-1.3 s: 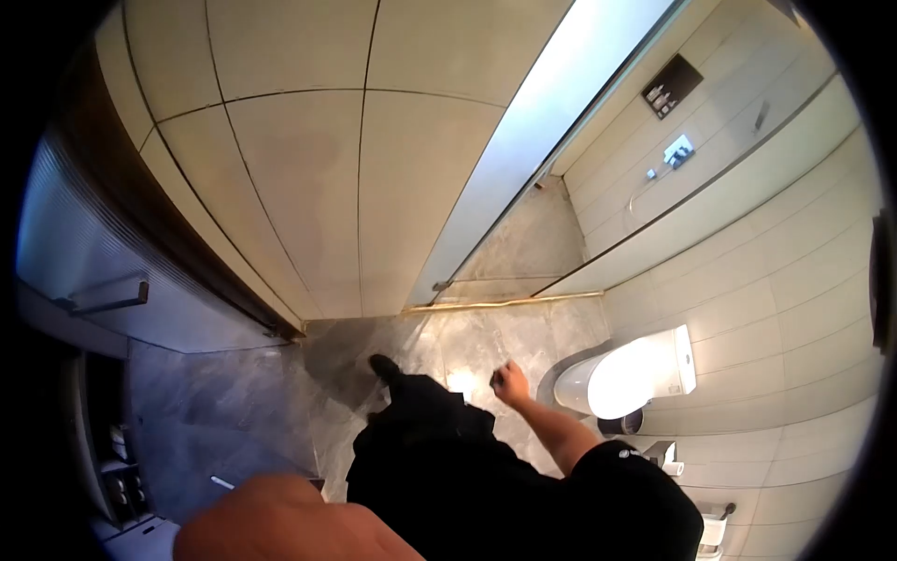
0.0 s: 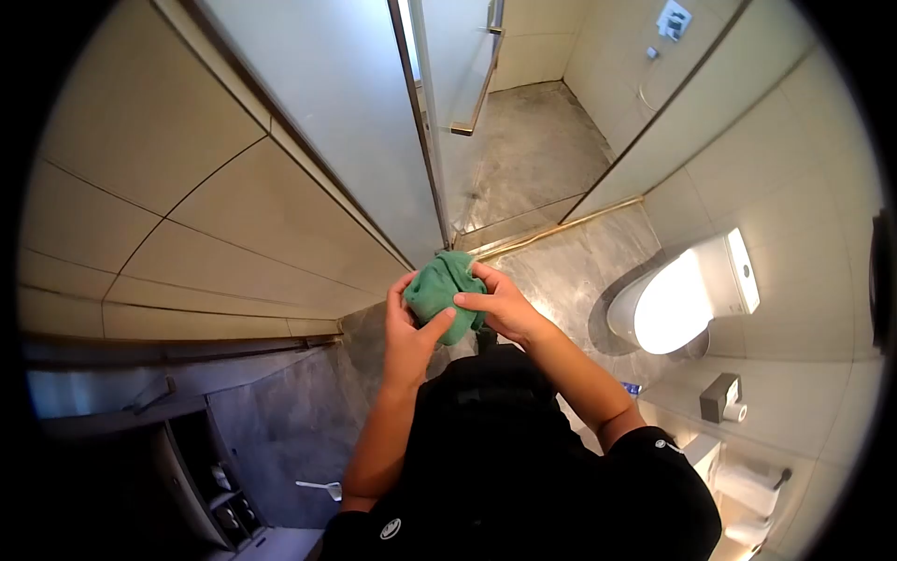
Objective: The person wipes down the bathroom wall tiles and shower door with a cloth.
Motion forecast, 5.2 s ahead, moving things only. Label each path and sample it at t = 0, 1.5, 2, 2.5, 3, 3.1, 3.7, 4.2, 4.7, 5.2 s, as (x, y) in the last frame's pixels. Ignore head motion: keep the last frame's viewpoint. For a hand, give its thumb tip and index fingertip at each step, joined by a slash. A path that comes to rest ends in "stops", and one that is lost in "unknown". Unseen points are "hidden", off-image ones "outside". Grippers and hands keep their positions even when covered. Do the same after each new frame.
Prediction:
green cleaning cloth: (444, 295) (439, 255) (435, 251) (445, 253) (438, 251) (435, 250) (430, 272) (437, 252) (436, 261) (417, 269)
left hand: (450, 309)/(421, 273) (413, 239)/(415, 247) (425, 255)/(406, 241) (443, 253)/(405, 234) (422, 253)/(395, 229) (418, 249)/(394, 227) (382, 244)/(386, 237) (391, 248)/(398, 241) (447, 256)/(435, 238) (386, 254)/(389, 236)
right hand: (459, 298)/(445, 269) (439, 264)/(429, 248) (457, 250)/(449, 227) (461, 255)/(458, 241) (465, 238)/(443, 225) (460, 237)/(436, 232) (456, 260)/(425, 249) (455, 262)/(434, 231) (447, 287)/(428, 260) (436, 291)/(422, 279)

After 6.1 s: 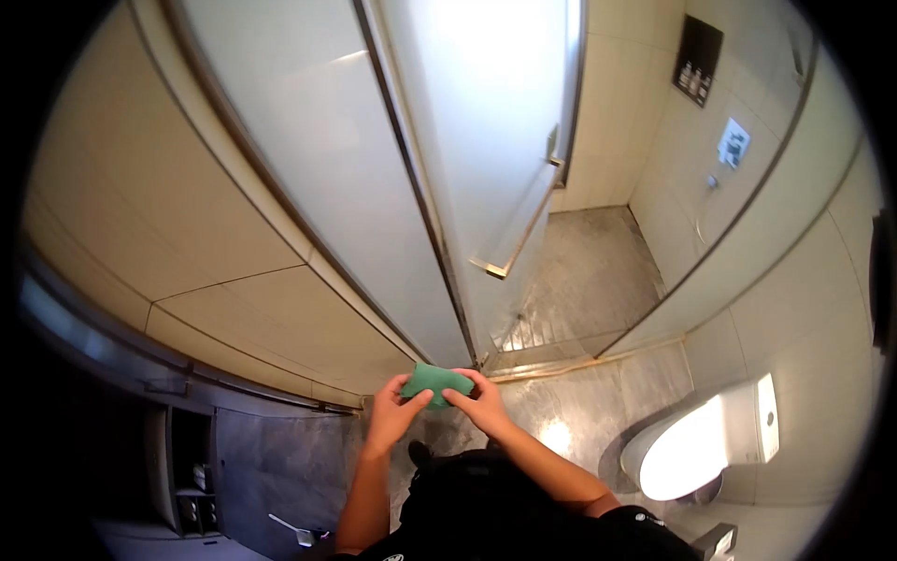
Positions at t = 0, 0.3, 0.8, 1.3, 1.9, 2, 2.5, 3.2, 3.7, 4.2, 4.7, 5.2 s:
green cleaning cloth: (436, 384) (431, 362) (385, 316) (377, 271) (386, 268) (386, 270) (389, 271) (359, 212) (305, 111) (373, 216) (395, 186) hidden
left hand: (429, 395)/(422, 375) (421, 375)/(433, 371) (377, 315)/(383, 310) (374, 274)/(376, 273) (384, 268)/(386, 266) (385, 269)/(386, 266) (385, 274)/(386, 269) (376, 223)/(346, 204) (329, 130)/(291, 116) (392, 226)/(373, 209) (389, 216)/(395, 196) outside
right hand: (442, 395)/(443, 379) (439, 378)/(447, 358) (491, 303)/(505, 287) (459, 246)/(492, 202) (442, 200)/(459, 172) (445, 202)/(455, 177) (458, 202)/(459, 181) (456, 204)/(459, 183) (442, 208)/(453, 184) (437, 218)/(448, 188) (444, 216)/(455, 184) (448, 220)/(453, 184)

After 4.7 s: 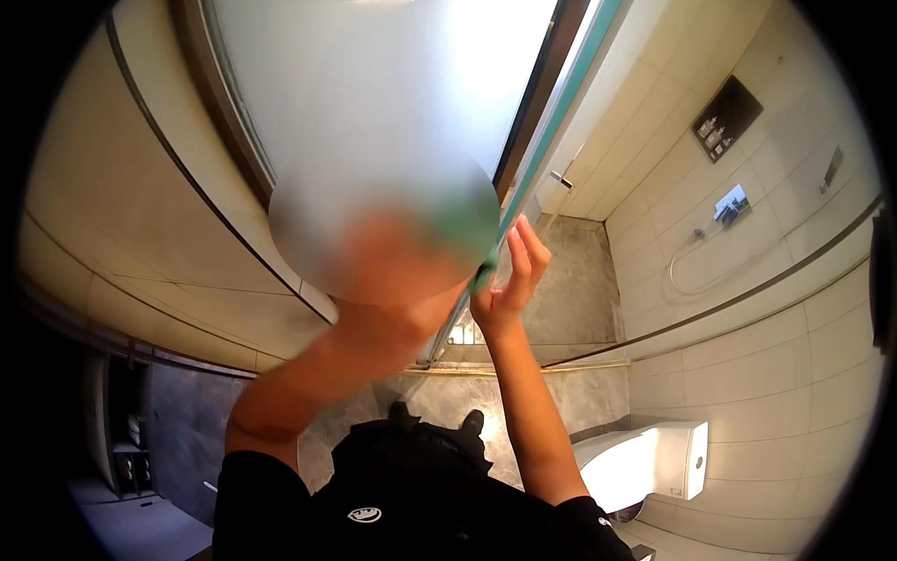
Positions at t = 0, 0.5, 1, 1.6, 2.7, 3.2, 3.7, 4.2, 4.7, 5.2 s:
green cleaning cloth: (455, 231) hidden hidden hidden (388, 274) (390, 283) stops

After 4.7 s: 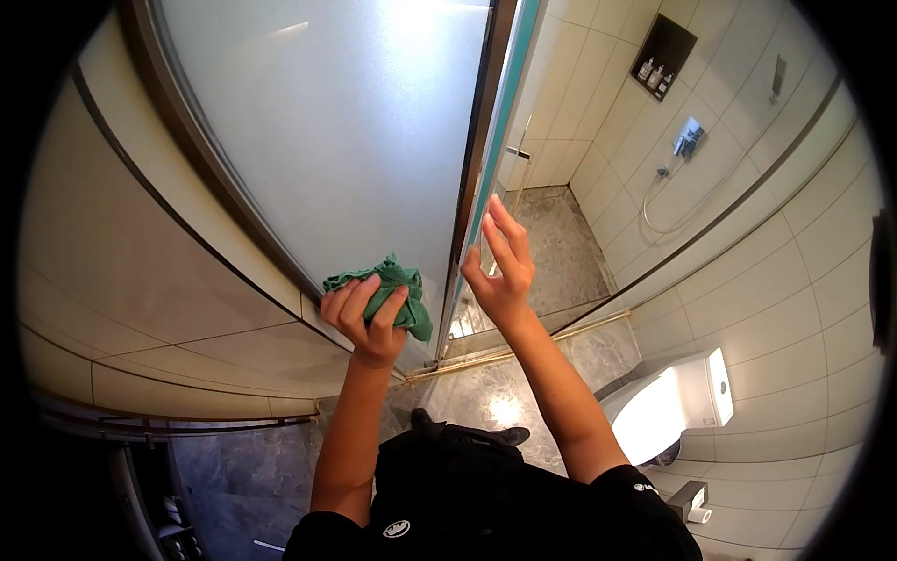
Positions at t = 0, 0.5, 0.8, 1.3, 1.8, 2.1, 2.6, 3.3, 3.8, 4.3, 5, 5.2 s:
green cleaning cloth: (385, 293) (386, 295) (387, 296) (390, 300) (393, 305) (401, 309) (411, 278) (439, 197) (479, 354) (606, 388) (616, 340) (598, 300)
left hand: (402, 290)/(403, 292) (406, 292)/(404, 293) (406, 295)/(405, 296) (405, 298)/(408, 299) (408, 303)/(408, 304) (419, 329)/(410, 307) (419, 269)/(428, 270) (451, 202)/(470, 209) (490, 337)/(483, 337) (613, 362)/(609, 351) (533, 264)/(530, 245) (511, 237)/(504, 221)
right hand: (473, 248)/(483, 214) (475, 249)/(486, 215) (475, 251)/(484, 216) (476, 250)/(485, 217) (474, 251)/(483, 217) (470, 255)/(482, 218) (467, 256)/(481, 221) (467, 262)/(476, 227) (478, 384)/(468, 344) (595, 413)/(579, 397) (620, 342)/(609, 338) (602, 300)/(592, 300)

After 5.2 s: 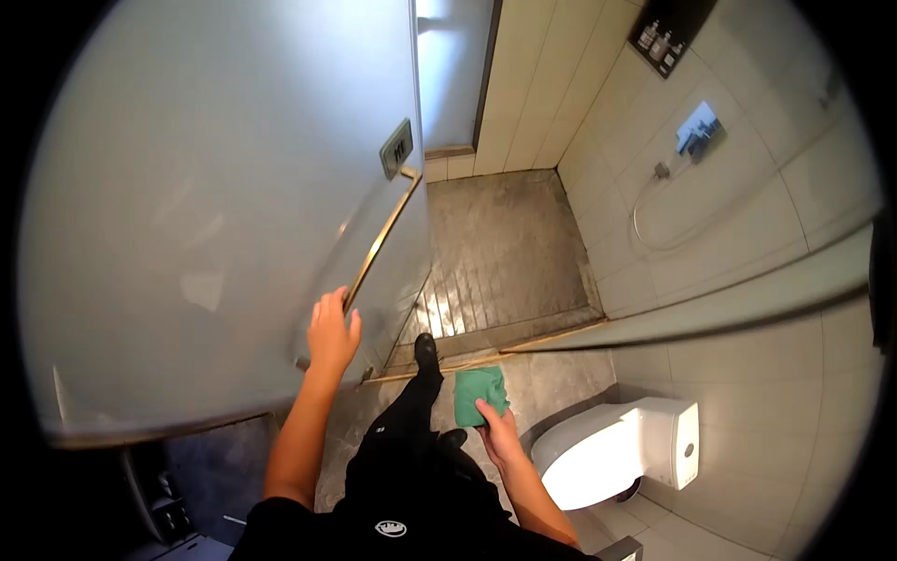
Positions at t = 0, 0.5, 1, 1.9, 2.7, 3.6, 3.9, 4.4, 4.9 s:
green cleaning cloth: (479, 396) (419, 243) (386, 218) (344, 236) (336, 232) (277, 229) (282, 296) (282, 260) (275, 206)
frosted glass shower door with metal handle: (287, 196) (288, 124) (261, 152) (198, 259) (204, 269) (218, 290) (217, 291) (219, 302) (227, 311)
left hand: (356, 315)/(345, 293) (356, 303)/(350, 287) (352, 300)/(346, 280) (300, 277)/(288, 269) (292, 276)/(278, 270) (298, 357)/(314, 358) stops
right hand: (479, 401)/(477, 390) (417, 249)/(421, 243) (384, 224)/(385, 215) (347, 241)/(344, 237) (337, 234)/(333, 232) (304, 235)/(279, 227) (305, 302)/(282, 295) (303, 258)/(284, 259) (290, 206)/(273, 204)

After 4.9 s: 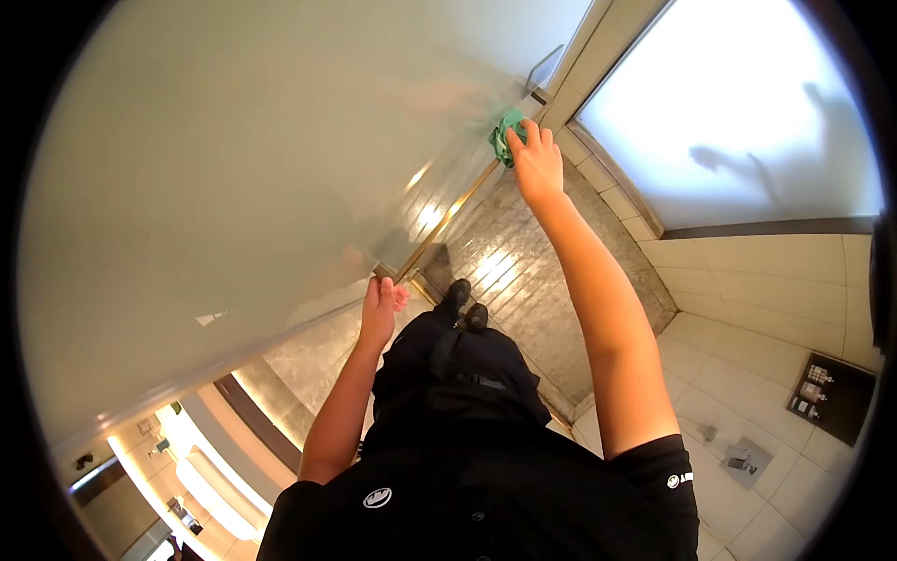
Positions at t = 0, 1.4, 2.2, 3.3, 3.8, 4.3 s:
green cleaning cloth: (509, 137) (473, 185) (487, 179) (479, 154) hidden hidden
frosted glass shower door with metal handle: (364, 154) (366, 122) (384, 99) stops
left hand: (385, 275)/(395, 284) (377, 271)/(387, 273) (474, 198)/(476, 158) (483, 163)/(473, 164) unknown
right hand: (520, 154)/(509, 133) (470, 250)/(460, 187) (511, 214)/(491, 169) (800, 68)/(798, 77) unknown

